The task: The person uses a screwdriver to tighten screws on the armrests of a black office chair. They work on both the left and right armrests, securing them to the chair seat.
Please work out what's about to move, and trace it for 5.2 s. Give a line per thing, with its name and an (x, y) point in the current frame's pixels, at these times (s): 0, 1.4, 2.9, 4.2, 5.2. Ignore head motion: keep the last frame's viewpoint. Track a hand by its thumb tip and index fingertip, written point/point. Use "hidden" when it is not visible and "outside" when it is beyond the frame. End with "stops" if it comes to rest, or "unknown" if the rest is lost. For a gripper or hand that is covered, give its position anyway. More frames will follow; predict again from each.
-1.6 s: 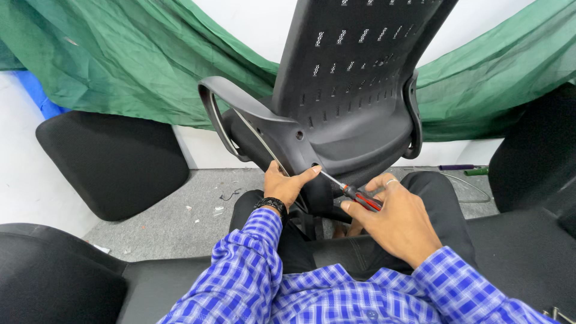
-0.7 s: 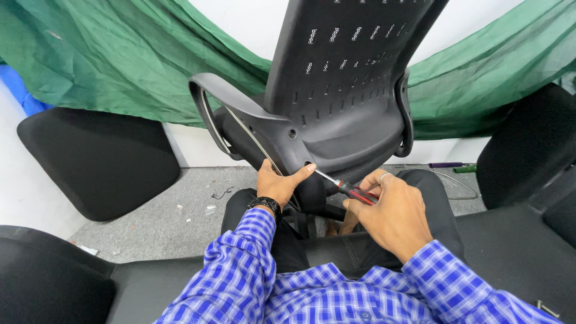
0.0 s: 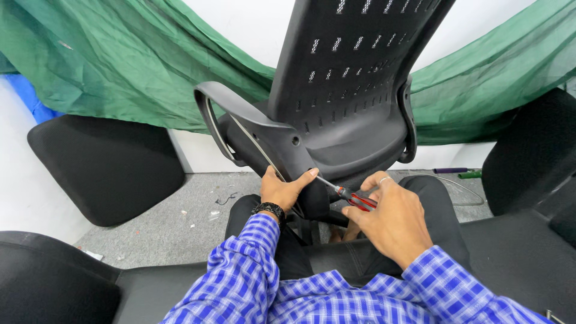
right hand: (346, 208)/(367, 193) (351, 206)/(365, 203) (347, 203)/(366, 203) (349, 196)/(364, 200) (348, 207)/(367, 195)

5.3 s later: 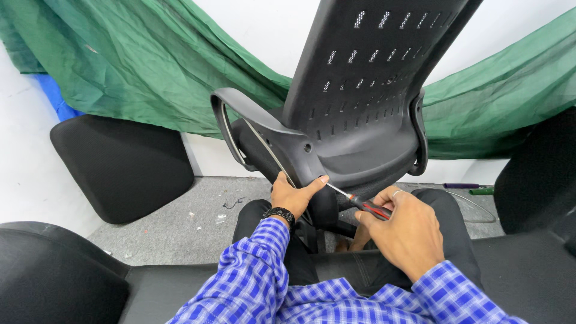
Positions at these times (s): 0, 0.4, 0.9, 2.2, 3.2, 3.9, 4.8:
right hand: (361, 218)/(379, 214) (361, 218)/(379, 208) (362, 215)/(380, 207) (363, 212)/(378, 210) (354, 215)/(377, 196) (361, 210)/(380, 217) (357, 223)/(383, 204)

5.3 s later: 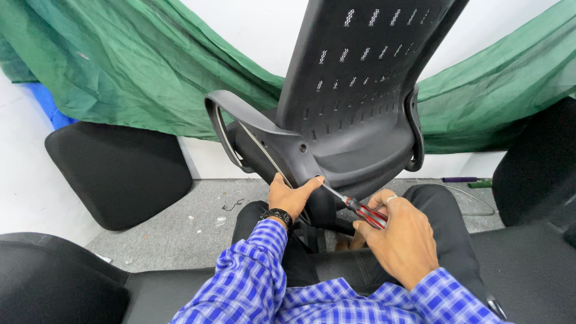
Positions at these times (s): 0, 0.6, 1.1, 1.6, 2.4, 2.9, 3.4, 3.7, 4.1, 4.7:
right hand: (357, 223)/(372, 213) (358, 213)/(372, 216) (359, 215)/(373, 216) (359, 216)/(377, 214) (358, 222)/(378, 202) (360, 222)/(377, 214) (359, 218)/(375, 213) (357, 222)/(375, 208) (358, 222)/(375, 201) (357, 223)/(374, 210)

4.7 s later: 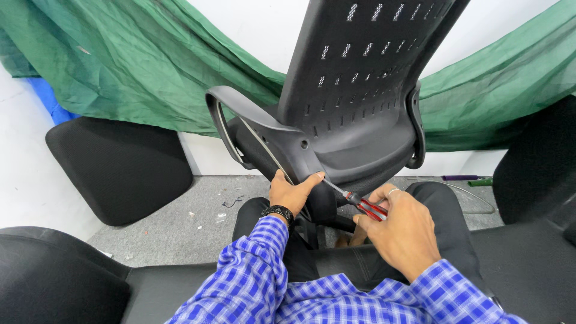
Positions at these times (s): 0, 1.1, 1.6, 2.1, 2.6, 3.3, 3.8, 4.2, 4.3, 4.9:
red and black screwdriver: (354, 199) (360, 199) (362, 192) (366, 190) (390, 177) (389, 182) (356, 181) (312, 190) stops
left hand: (321, 175)/(293, 170) (291, 147)/(284, 164) (257, 139)/(259, 166) (265, 147)/(264, 169) (318, 160)/(310, 185) (361, 186)/(345, 178) (346, 170)/(373, 187) (303, 172)/(324, 181) (305, 171)/(323, 179) (311, 174)/(317, 185)
right hand: (359, 219)/(375, 206) (365, 213)/(379, 209) (367, 204)/(380, 204) (371, 203)/(382, 206) (388, 189)/(401, 198) (382, 190)/(390, 201) (350, 190)/(359, 182) (333, 144)/(340, 110) (324, 144)/(324, 105) (353, 139)/(361, 114)

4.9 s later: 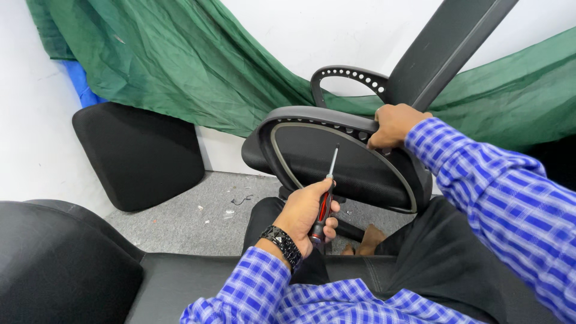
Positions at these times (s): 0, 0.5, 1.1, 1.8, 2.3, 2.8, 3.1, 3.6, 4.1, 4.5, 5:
red and black screwdriver: (327, 191) (340, 177) (330, 186) (330, 174) (326, 163) (325, 158) (325, 160) (323, 162) (325, 162) (321, 159) (319, 156)
left hand: (328, 178)/(333, 189) (345, 168)/(348, 175) (335, 178)/(338, 187) (332, 165)/(341, 173) (333, 159)/(336, 161) (332, 166)/(318, 162) (324, 175)/(315, 163) (320, 186)/(307, 165) (330, 172)/(310, 169) (330, 183)/(305, 167) (319, 169)/(305, 166)
right hand: (370, 148)/(379, 124) (358, 144)/(351, 131) (343, 121)/(347, 135) (330, 119)/(340, 129) (327, 119)/(343, 125) (331, 135)/(344, 124) (333, 140)/(346, 128) (332, 139)/(346, 127) (333, 139)/(347, 125) (339, 142)/(343, 124) (337, 141)/(343, 131)

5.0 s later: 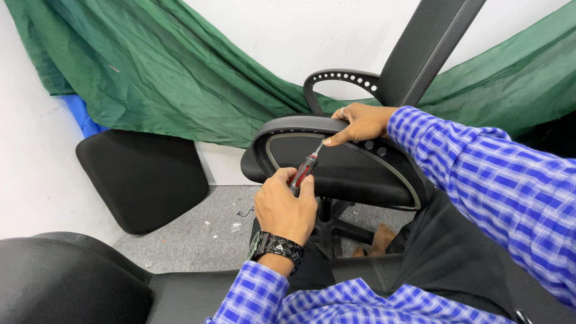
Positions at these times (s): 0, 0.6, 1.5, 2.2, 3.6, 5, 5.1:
red and black screwdriver: (309, 164) (306, 163) (306, 165) (304, 163) (301, 166) (290, 164) (290, 166)
left hand: (309, 177)/(296, 175) (307, 171)/(294, 172) (311, 181)/(286, 170) (306, 171)/(289, 177) (307, 182)/(288, 186) (293, 173)/(282, 186) (300, 184)/(280, 182)
right hand: (327, 146)/(334, 135) (327, 146)/(334, 135) (326, 146)/(334, 130) (325, 146)/(334, 130) (327, 142)/(319, 135) (315, 143)/(305, 135) (316, 143)/(305, 135)

